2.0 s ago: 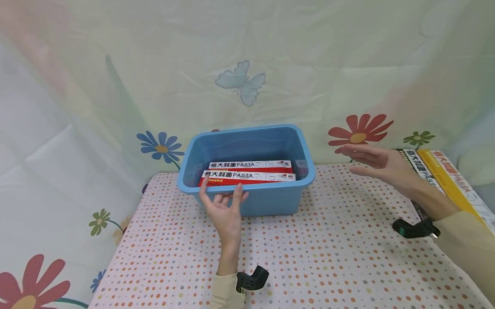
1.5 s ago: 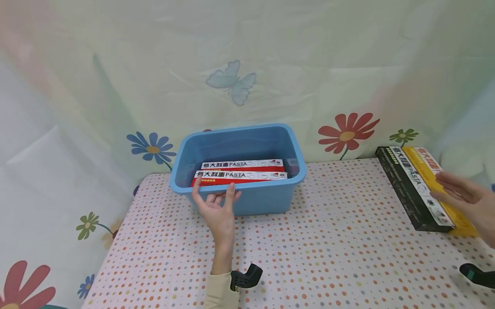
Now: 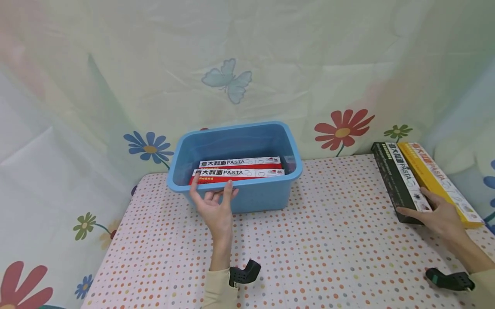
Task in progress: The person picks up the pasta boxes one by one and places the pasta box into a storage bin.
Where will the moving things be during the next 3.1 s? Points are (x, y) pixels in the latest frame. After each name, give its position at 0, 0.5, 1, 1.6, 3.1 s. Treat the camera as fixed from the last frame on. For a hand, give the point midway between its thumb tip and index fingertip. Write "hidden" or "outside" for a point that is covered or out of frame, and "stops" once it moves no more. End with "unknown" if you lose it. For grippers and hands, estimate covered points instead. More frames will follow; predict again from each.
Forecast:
dark green and white pasta box: (401, 182) (395, 184) (392, 183) (359, 170) (229, 150)
right hand: (426, 195) (423, 197) (421, 199) (398, 185) (262, 142)

